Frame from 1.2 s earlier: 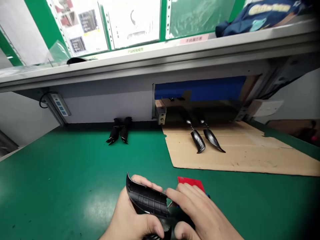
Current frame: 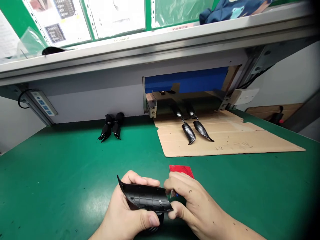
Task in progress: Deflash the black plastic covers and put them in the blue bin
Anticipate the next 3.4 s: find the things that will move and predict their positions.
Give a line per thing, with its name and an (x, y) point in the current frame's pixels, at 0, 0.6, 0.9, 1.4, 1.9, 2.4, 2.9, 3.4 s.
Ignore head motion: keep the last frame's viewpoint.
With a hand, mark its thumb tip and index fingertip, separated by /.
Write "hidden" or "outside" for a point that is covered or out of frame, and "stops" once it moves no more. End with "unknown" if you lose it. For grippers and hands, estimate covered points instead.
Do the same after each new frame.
blue utility knife: (174, 194) (184, 200) (173, 217) (177, 178) (205, 178) (211, 182) (210, 186) (174, 189)
curved black plastic cover: (145, 197) (138, 184) (131, 179) (134, 184) (119, 186) (118, 189) stops
curved black plastic cover: (154, 225) (154, 225) (142, 226) (154, 189) (147, 185) (148, 190) stops
left hand: (158, 220)/(144, 186) (146, 194)/(137, 173) (143, 191)/(142, 189) (154, 195)/(154, 180) (136, 184)/(137, 168) (138, 191)/(139, 174) (138, 193)/(139, 174) (136, 189)/(137, 173)
right hand: (171, 207)/(172, 201) (172, 224)/(176, 213) (167, 208)/(165, 218) (165, 194)/(163, 171) (169, 204)/(165, 184) (167, 199)/(174, 199) (170, 207)/(180, 208) (175, 209)/(166, 193)

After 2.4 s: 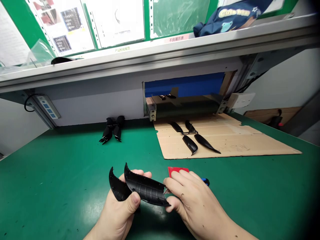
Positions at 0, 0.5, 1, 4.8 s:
blue utility knife: (205, 182) (204, 185) (171, 188) hidden
right hand: (164, 197)/(172, 199) (166, 204)/(178, 207) (170, 205)/(164, 192) unknown

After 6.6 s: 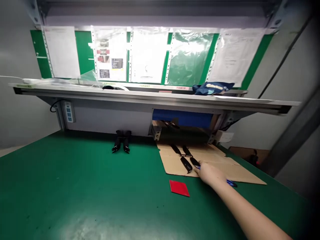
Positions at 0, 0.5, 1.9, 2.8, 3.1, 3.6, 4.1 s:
blue utility knife: (227, 181) (222, 171) (209, 192) stops
red square pad: (179, 188) (179, 188) (165, 192) (166, 190) (163, 198) (170, 190) (172, 191)
black plastic sprue with molded covers: (186, 157) (184, 152) (152, 192) (151, 196) (150, 197) stops
right hand: (196, 165)/(200, 166) (206, 163)/(203, 164) (166, 195)/(160, 181) (170, 197)/(160, 188) (170, 194)/(160, 187) (175, 192)/(165, 182) (177, 194)/(166, 186)

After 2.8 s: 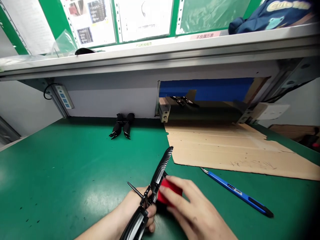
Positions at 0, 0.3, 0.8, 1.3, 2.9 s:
red square pad: (169, 191) (165, 202) (174, 197) (176, 201) (177, 186)
black plastic sprue with molded covers: (149, 197) (147, 200) (147, 202) (148, 203) (160, 206)
left hand: (156, 184)/(160, 200) (157, 188)/(160, 202) (157, 188)/(162, 200) (157, 184)/(163, 197) (156, 189)/(147, 205)
right hand: (174, 206)/(159, 193) (175, 202)/(160, 190) (181, 206)/(166, 187) (183, 213)/(167, 194) (187, 190)/(194, 197)

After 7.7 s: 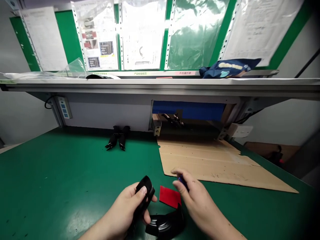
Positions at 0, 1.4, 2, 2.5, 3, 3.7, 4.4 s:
blue utility knife: (183, 182) (198, 195) (174, 198) (193, 191) (202, 193) (193, 197) (185, 203)
curved black plastic cover: (143, 195) (150, 219) (152, 214) (146, 212) (149, 214) (154, 234) (156, 228)
curved black plastic cover: hidden hidden (153, 196) hidden hidden (157, 208) (158, 202)
left hand: (147, 183)/(153, 196) (152, 212)/(153, 217) (156, 209)/(152, 216) (155, 201)/(155, 210) (157, 210)/(156, 220) (148, 225)/(150, 228) (156, 215)/(153, 218)
right hand: (177, 176)/(172, 173) (160, 211)/(169, 213) (170, 201)/(169, 205) (161, 205)/(160, 197) (164, 207)/(168, 207) (159, 212)/(174, 221) (171, 200)/(168, 195)

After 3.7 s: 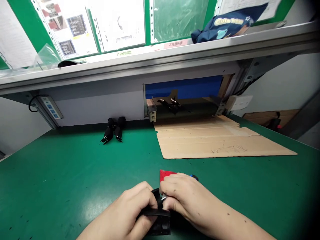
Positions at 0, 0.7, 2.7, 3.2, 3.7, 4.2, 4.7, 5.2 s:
blue utility knife: (193, 178) (184, 187) hidden hidden (309, 223) (167, 167) (186, 167) (196, 172)
curved black plastic cover: (155, 196) (154, 190) hidden hidden (157, 181) (136, 173) (141, 180) (143, 184)
left hand: (147, 214)/(148, 217) (152, 205)/(151, 207) unknown
right hand: (158, 199)/(174, 204) (168, 186)/(165, 181) unknown

